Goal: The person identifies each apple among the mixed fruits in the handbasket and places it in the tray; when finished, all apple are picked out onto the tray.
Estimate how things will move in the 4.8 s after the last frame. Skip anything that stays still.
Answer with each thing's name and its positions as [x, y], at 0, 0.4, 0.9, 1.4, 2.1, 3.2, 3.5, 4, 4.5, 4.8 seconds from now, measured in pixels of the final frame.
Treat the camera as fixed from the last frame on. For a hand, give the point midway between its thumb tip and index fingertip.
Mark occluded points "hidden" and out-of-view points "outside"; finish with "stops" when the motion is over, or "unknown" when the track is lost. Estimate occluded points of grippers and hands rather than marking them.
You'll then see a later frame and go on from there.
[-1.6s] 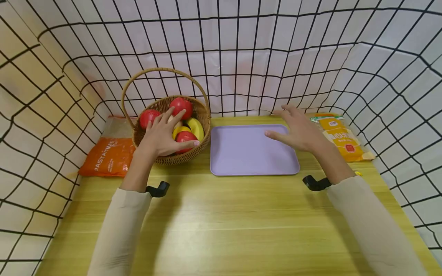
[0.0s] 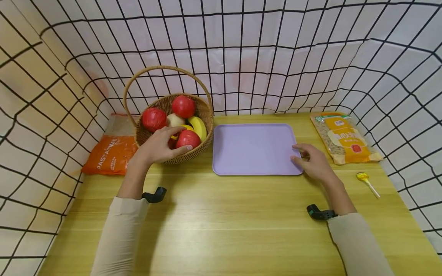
red apple: [189, 140] [189, 140] [187, 139] [185, 134] [196, 127] [241, 134] [239, 131] stops
left hand: [192, 138] [193, 138] [192, 135] [195, 133] [203, 124] [248, 131] [244, 128] stops

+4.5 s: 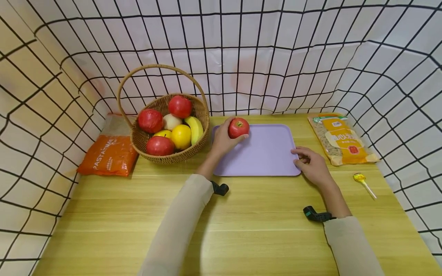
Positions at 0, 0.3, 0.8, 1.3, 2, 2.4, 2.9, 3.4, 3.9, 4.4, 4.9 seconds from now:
red apple: [160, 146] [160, 146] [160, 146] [160, 146] [160, 146] [160, 146] [160, 146] [160, 146] [162, 143] [164, 142] [165, 139]
left hand: [244, 125] [243, 126] [243, 134] [232, 141] [183, 137] [177, 135] [174, 137] [175, 139] [174, 140] [172, 142] [175, 137]

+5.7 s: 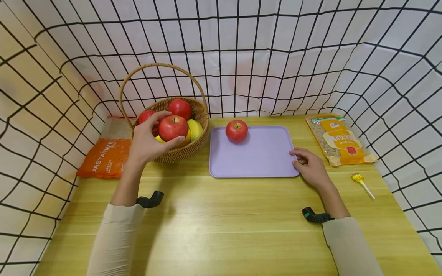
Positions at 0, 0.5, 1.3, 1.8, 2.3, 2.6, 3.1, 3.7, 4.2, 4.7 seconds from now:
red apple: [173, 129] [197, 124] [242, 130] [261, 131] [268, 129] [269, 129] [265, 131] stops
left hand: [181, 126] [204, 122] [249, 128] [266, 128] [274, 127] [274, 126] [269, 128] [267, 127] [267, 127] [236, 127]

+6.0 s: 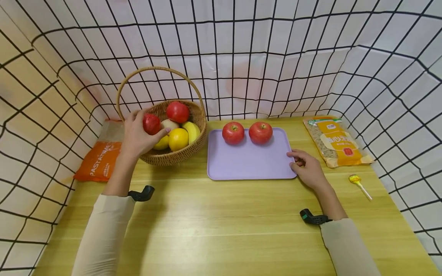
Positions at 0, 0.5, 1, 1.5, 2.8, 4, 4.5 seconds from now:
red apple: [151, 124] [150, 123] [151, 121] [151, 121] [159, 120] [206, 129] [223, 140]
left hand: [163, 118] [160, 115] [159, 114] [157, 117] [163, 118] [210, 128] [229, 138]

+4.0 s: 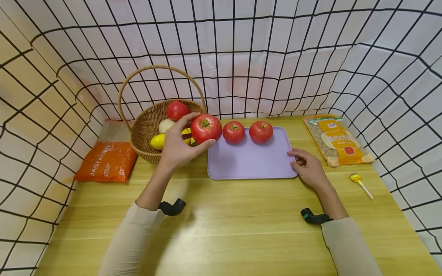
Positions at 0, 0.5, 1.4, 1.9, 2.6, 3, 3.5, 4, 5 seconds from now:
red apple: [206, 129] [224, 139] [235, 152] [235, 155] stops
left hand: [211, 128] [229, 138] [239, 150] [239, 155] [231, 151] [216, 135] [198, 113] [188, 108] [186, 108]

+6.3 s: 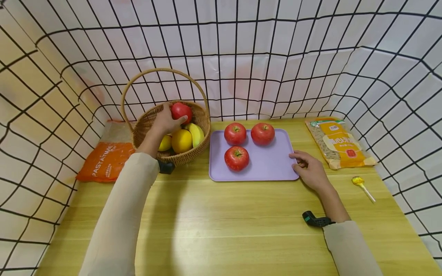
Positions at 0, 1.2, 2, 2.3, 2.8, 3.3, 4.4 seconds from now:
red apple: [181, 113] [181, 116] [182, 126] [188, 129] [220, 136] [250, 142] [271, 156]
left hand: [182, 110] [186, 113] [189, 123] [197, 125] [228, 132] [257, 138] [275, 151]

